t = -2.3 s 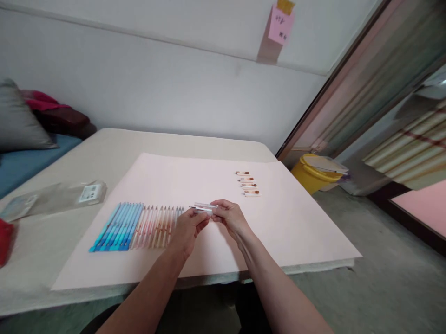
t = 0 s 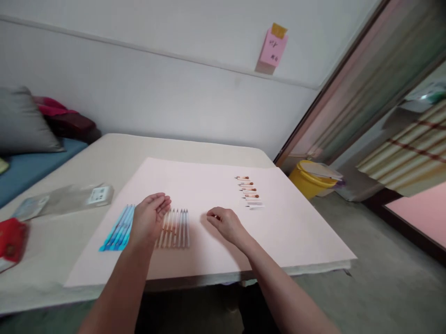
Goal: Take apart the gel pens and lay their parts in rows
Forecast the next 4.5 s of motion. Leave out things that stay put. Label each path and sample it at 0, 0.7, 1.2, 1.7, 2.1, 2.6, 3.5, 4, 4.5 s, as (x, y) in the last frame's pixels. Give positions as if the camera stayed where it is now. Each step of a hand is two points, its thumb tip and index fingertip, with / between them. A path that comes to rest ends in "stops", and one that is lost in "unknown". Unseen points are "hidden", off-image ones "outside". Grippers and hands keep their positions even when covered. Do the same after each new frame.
white gel pen: (187, 228) (187, 228) (195, 220) (193, 214) (194, 207) (194, 208) (206, 204) (211, 205) (211, 203)
left hand: (165, 199)/(163, 195) (180, 203)/(179, 203) (183, 203)/(183, 204) (185, 205)/(185, 203) (187, 202)/(185, 200) (186, 198)/(184, 205) (194, 200)/(190, 200) (198, 200)/(197, 203) (203, 206)/(200, 201)
right hand: (210, 218)/(206, 220) (192, 240)/(190, 234) (201, 237)/(196, 226) (203, 225)/(201, 221) (207, 213)/(204, 216) (206, 216)/(201, 216) (220, 206)/(219, 206) (225, 202)/(225, 200) (228, 201)/(228, 198)

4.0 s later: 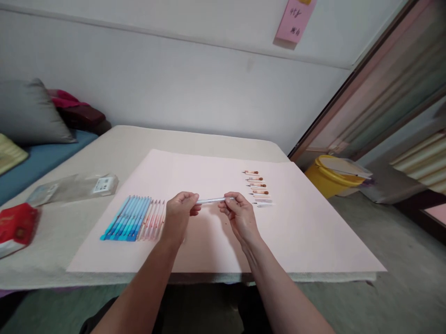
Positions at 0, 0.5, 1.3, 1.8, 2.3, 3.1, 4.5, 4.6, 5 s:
left hand: (198, 195)/(197, 197) (203, 201)/(201, 196) (202, 201)/(199, 195) (193, 193)/(195, 205) (187, 193)/(187, 196) (191, 195)/(191, 198) (202, 199)/(199, 201) stops
right hand: (227, 198)/(228, 195) (231, 197)/(232, 194) (231, 197)/(232, 194) (233, 196)/(234, 193) (235, 195)/(235, 193) (229, 196)/(228, 199) (221, 203)/(221, 206) stops

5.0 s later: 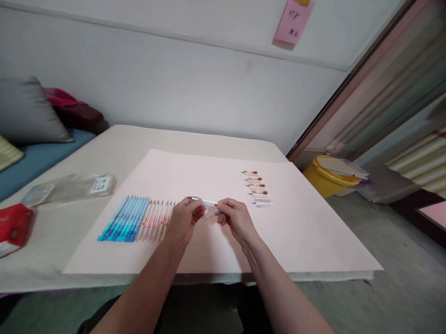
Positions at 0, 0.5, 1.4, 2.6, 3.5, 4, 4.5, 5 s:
white gel pen: (208, 204) (214, 205) (209, 204) (268, 213) stops
white gel pen: (181, 230) (181, 230) (181, 230) (181, 230) (181, 230) (181, 230) (192, 218) (191, 203)
left hand: (202, 199)/(200, 201) (208, 204)/(205, 204) (213, 206)/(212, 204) (204, 201)/(203, 199) (186, 194)/(184, 192) (172, 193)/(170, 190) (177, 195)/(176, 193) (183, 201)/(181, 198)
right hand: (218, 204)/(219, 207) (230, 194)/(230, 199) (217, 204)/(219, 201) (273, 211)/(273, 208) (240, 213)/(239, 216) (189, 239)/(184, 221) (191, 240)/(193, 232) (209, 212)/(207, 211)

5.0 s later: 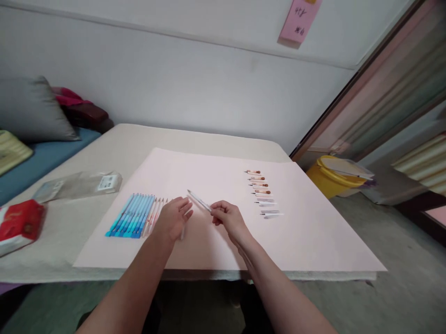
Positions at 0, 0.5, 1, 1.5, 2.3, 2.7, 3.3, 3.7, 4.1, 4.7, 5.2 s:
white gel pen: (200, 201) (201, 201) (203, 202) (206, 199) (209, 200) (209, 200) (208, 197) (205, 196) (211, 203) (216, 196) (213, 205)
left hand: (188, 199)/(186, 197) (195, 194)/(193, 196) (194, 193)/(193, 194) (198, 194)/(195, 191) (201, 196)/(198, 195) (198, 193)/(198, 197) (188, 190)/(187, 195) (184, 190)/(184, 193) (200, 196)/(200, 199) (192, 193)/(192, 196) (207, 201)/(204, 203)
right hand: (213, 211)/(211, 209) (214, 208)/(213, 208) (217, 205)/(217, 205) (223, 202)/(222, 203) (226, 200)/(225, 201) (225, 200)/(225, 201) (229, 199)/(228, 199) (229, 199)/(228, 200) (221, 202)/(221, 202) (233, 197)/(232, 198) (223, 202)/(220, 203)

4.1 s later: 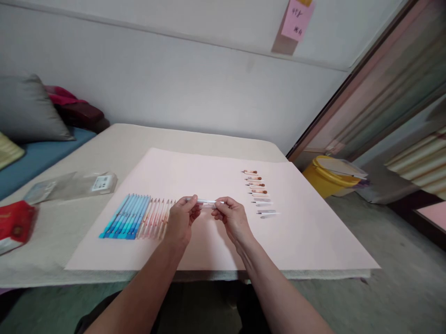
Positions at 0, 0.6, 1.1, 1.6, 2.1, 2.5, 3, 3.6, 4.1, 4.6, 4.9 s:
white gel pen: (206, 202) (212, 196) (209, 205) (207, 206) (208, 203) (207, 205) (206, 205) (233, 208) (275, 224) stops
left hand: (196, 195)/(196, 199) (188, 193)/(188, 196) (203, 201)/(200, 203) (203, 201)/(201, 205) (201, 201)/(197, 203) (207, 205)/(205, 205) (208, 206)/(207, 207) (199, 197)/(198, 200) (207, 203)/(206, 203) (206, 202)/(205, 201) (201, 199)/(200, 198)
right hand: (217, 202)/(217, 202) (229, 197)/(228, 198) (219, 202)/(216, 203) (215, 205)/(212, 206) (226, 197)/(228, 198) (215, 202)/(217, 204) (214, 208)/(215, 203) (243, 212)/(243, 206) (284, 226)/(280, 220) (282, 220)/(277, 217) (290, 215)/(288, 216)

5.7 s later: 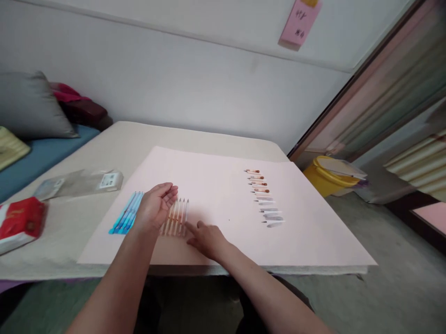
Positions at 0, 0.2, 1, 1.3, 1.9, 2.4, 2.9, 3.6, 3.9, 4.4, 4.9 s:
white gel pen: (186, 214) (186, 214) (196, 215) (203, 201) (206, 201) (210, 200) (212, 198) (214, 199) (215, 199) stops
left hand: (171, 187)/(170, 185) (175, 189)/(174, 187) (184, 192)/(183, 191) (185, 196)/(182, 194) (199, 197)/(195, 195) (200, 196)/(197, 193) (201, 194)/(199, 197) (201, 195)/(200, 198) (204, 197)/(201, 195) (200, 193)/(198, 203) (203, 195)/(201, 198)
right hand: (189, 241)/(185, 222) (193, 232)/(197, 230) (201, 230)/(196, 227) (209, 214)/(207, 208) (219, 203)/(221, 204) (222, 202)/(224, 201) (224, 200)/(226, 199) (225, 200)/(227, 199) (226, 200)/(228, 197) (228, 198)/(230, 194) (230, 197)/(230, 195)

